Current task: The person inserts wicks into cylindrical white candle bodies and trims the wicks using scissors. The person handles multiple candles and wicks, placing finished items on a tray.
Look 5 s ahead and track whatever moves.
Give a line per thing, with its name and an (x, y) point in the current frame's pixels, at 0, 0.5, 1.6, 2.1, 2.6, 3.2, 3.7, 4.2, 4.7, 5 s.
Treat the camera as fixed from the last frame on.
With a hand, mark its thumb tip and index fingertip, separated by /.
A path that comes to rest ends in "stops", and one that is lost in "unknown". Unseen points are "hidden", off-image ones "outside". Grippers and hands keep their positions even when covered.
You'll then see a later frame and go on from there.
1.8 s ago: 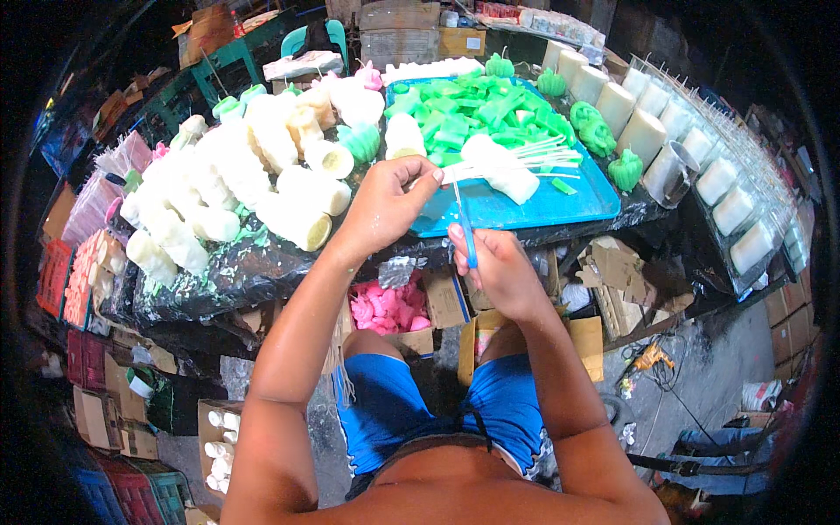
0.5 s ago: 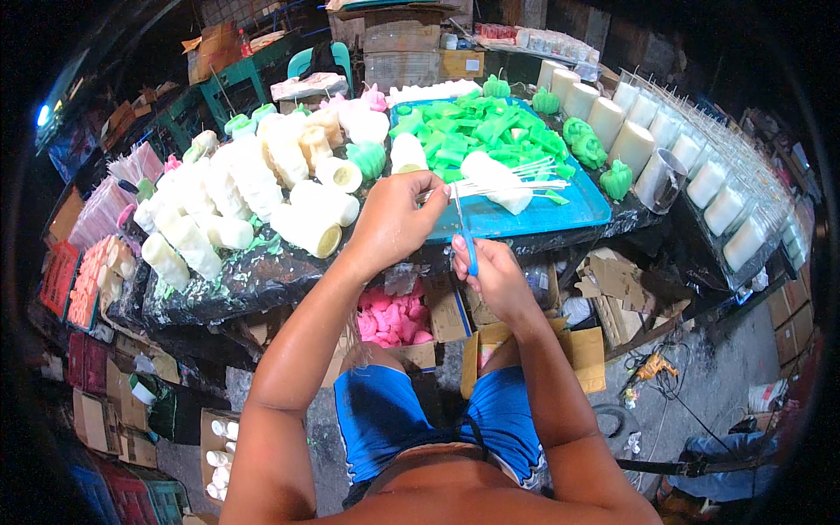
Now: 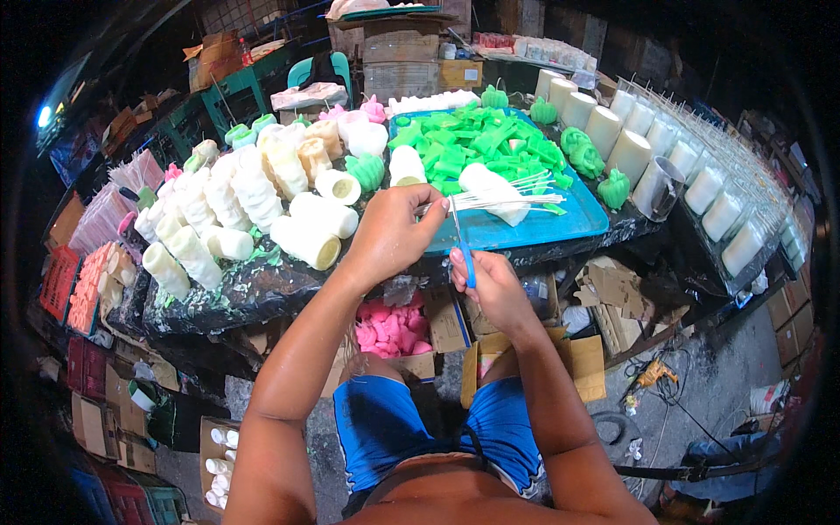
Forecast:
bundle of long white wicks: (476, 198) (474, 200) (467, 202) (465, 204) (466, 205) (466, 207) (461, 206) (353, 292) (346, 301) (344, 304)

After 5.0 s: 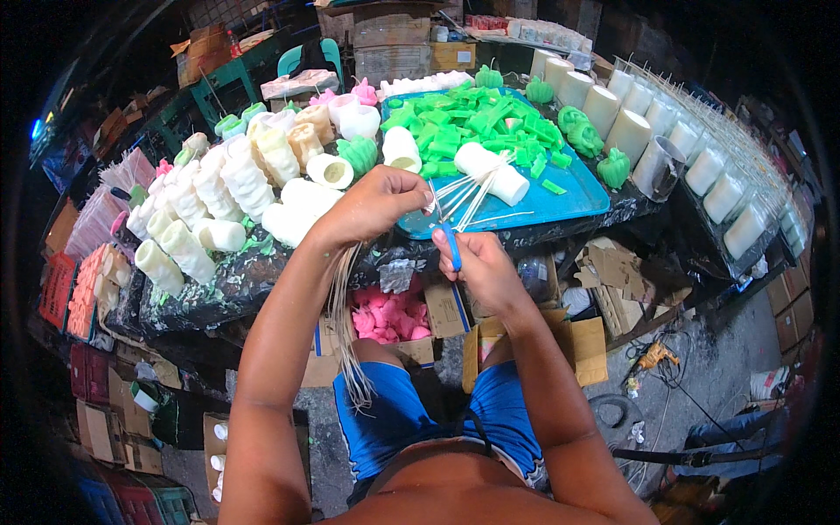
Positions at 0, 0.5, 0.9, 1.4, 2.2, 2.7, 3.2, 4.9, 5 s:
blue-handled scissors: (444, 227) (441, 224) (442, 223) (561, 204) (549, 163) (537, 136) (471, 166) (494, 160) (493, 163)
bundle of long white wicks: (340, 291) (338, 288) (340, 285) (446, 183) (459, 197) (456, 194) (355, 272) (410, 253) (415, 253)
white cylindrical candle mold: (492, 173) (492, 173) (492, 173) (492, 173) (492, 173) (504, 165) (506, 169) (512, 173) (512, 173)
left hand: (431, 197)/(429, 211) (427, 199)/(425, 211) (408, 175)/(410, 192) (476, 195)/(420, 197) (465, 221)/(446, 199) (460, 221)/(449, 198) (410, 172)/(404, 163) (412, 138)/(423, 143) (413, 137)/(425, 142)
right hand: (437, 234)/(450, 270) (431, 236)/(447, 267) (435, 228)/(444, 270) (561, 205)/(528, 243) (531, 180)/(551, 167) (537, 160)/(551, 129) (483, 193)/(493, 161) (462, 157)/(497, 142) (451, 165)/(487, 149)

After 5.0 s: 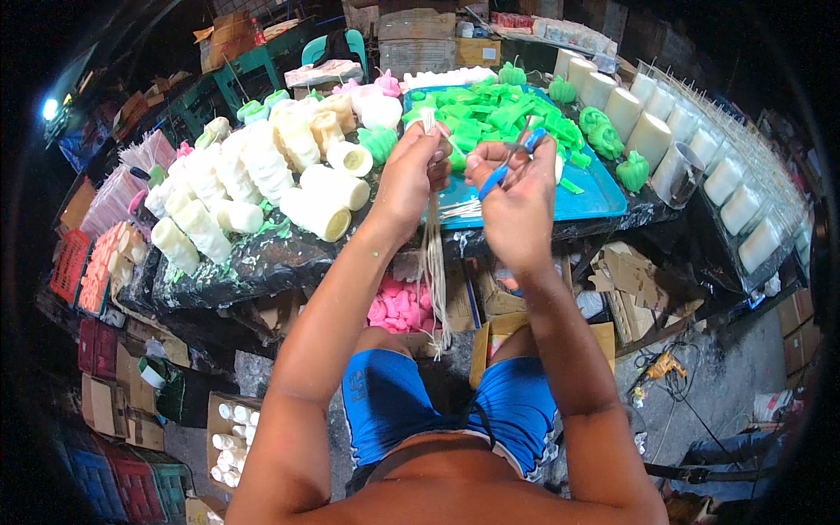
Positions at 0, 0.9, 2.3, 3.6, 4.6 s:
blue-handled scissors: (513, 157) (489, 195) (506, 177) (562, 169) (484, 234)
bundle of long white wicks: (432, 243) (444, 196) (445, 169) (505, 189) (540, 179)
left hand: (435, 128)/(447, 134) (417, 126)/(429, 138) (366, 127)/(373, 121) (447, 188)/(436, 193) (460, 178)/(452, 189)
right hand: (472, 157)/(508, 143) (450, 192)/(483, 177) (478, 192)/(496, 169) (532, 187)/(577, 159) (464, 230)/(474, 278)

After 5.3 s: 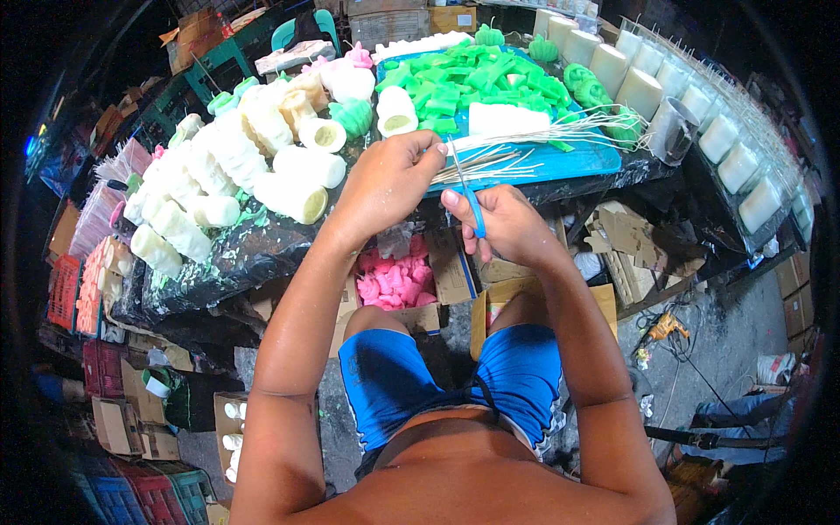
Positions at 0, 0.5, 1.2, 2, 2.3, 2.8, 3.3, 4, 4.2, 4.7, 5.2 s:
right hand: (442, 196)/(470, 236) (439, 194)/(461, 232) (441, 187)/(456, 229) (441, 187)/(453, 228) (443, 184)/(453, 231) (438, 190)/(453, 224) (436, 194)/(443, 217) (438, 190)/(450, 218) (436, 187)/(448, 218) (433, 188)/(445, 218) (433, 190)/(439, 214)

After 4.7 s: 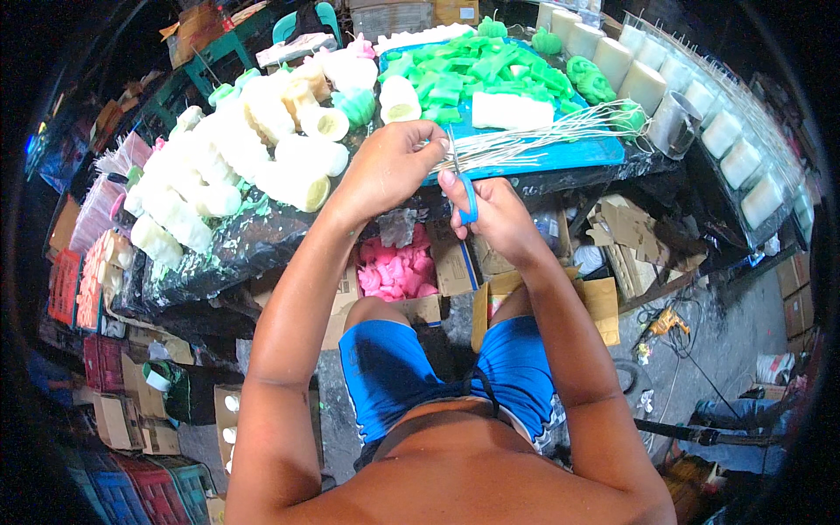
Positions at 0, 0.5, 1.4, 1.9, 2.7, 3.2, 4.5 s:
blue-handled scissors: (461, 176) (463, 176) (453, 177) (450, 179) (494, 206) (577, 118) (532, 165)
bundle of long white wicks: (532, 138) (529, 137) (529, 137) (529, 137) (544, 141) (544, 141) (467, 105)
left hand: (441, 145)/(434, 158) (440, 146)/(434, 159) (433, 148)/(427, 158) (430, 148)/(425, 160) (419, 130)/(424, 128) (449, 133)/(449, 118) (483, 80)/(508, 83)
right hand: (437, 176)/(448, 206) (437, 177)/(443, 202) (431, 177)/(437, 205) (428, 179)/(438, 202) (466, 223)/(468, 225) (586, 143)/(578, 90) (524, 184)/(549, 163)

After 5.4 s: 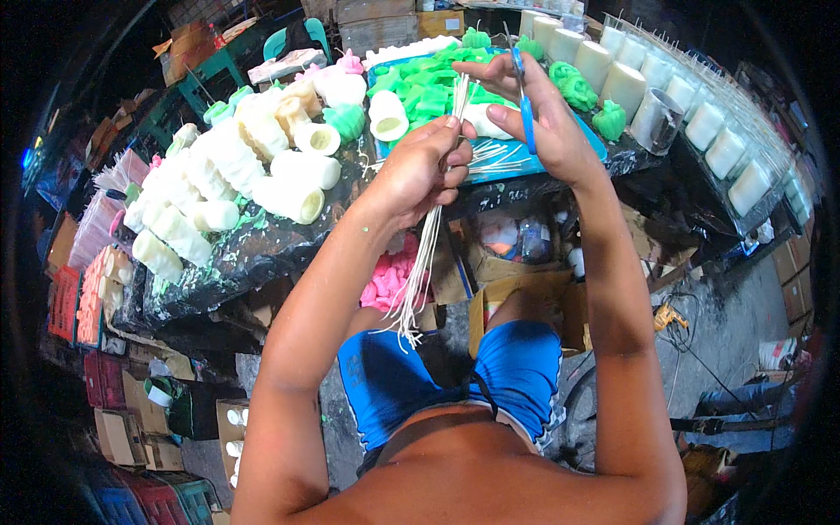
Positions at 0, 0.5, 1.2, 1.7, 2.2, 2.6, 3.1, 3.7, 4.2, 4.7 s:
blue-handled scissors: (524, 98) (517, 110) (513, 97) (500, 102) (487, 107) (498, 94) (502, 100) (499, 103) (505, 102) (495, 125)
bundle of long white wicks: (430, 223) (422, 224) (419, 226) (424, 223) (417, 228) (418, 230) (409, 235) (413, 232) (407, 239) (414, 224)
left hand: (455, 117)/(471, 136) (452, 112)/(466, 131) (466, 130)/(479, 138) (459, 123)/(476, 148) (466, 129)/(481, 149) (467, 130)/(482, 151) (468, 129)/(466, 132) (474, 122)/(477, 127) (475, 130)/(482, 139) (465, 131)/(479, 124)
right hand: (484, 111)/(487, 64) (475, 128)/(480, 80) (492, 114)/(505, 85) (474, 126)/(492, 95) (488, 126)/(496, 102) (483, 114)/(495, 89) (477, 122)/(497, 96) (489, 126)/(504, 99) (487, 117)/(504, 100) (472, 144)/(484, 108)

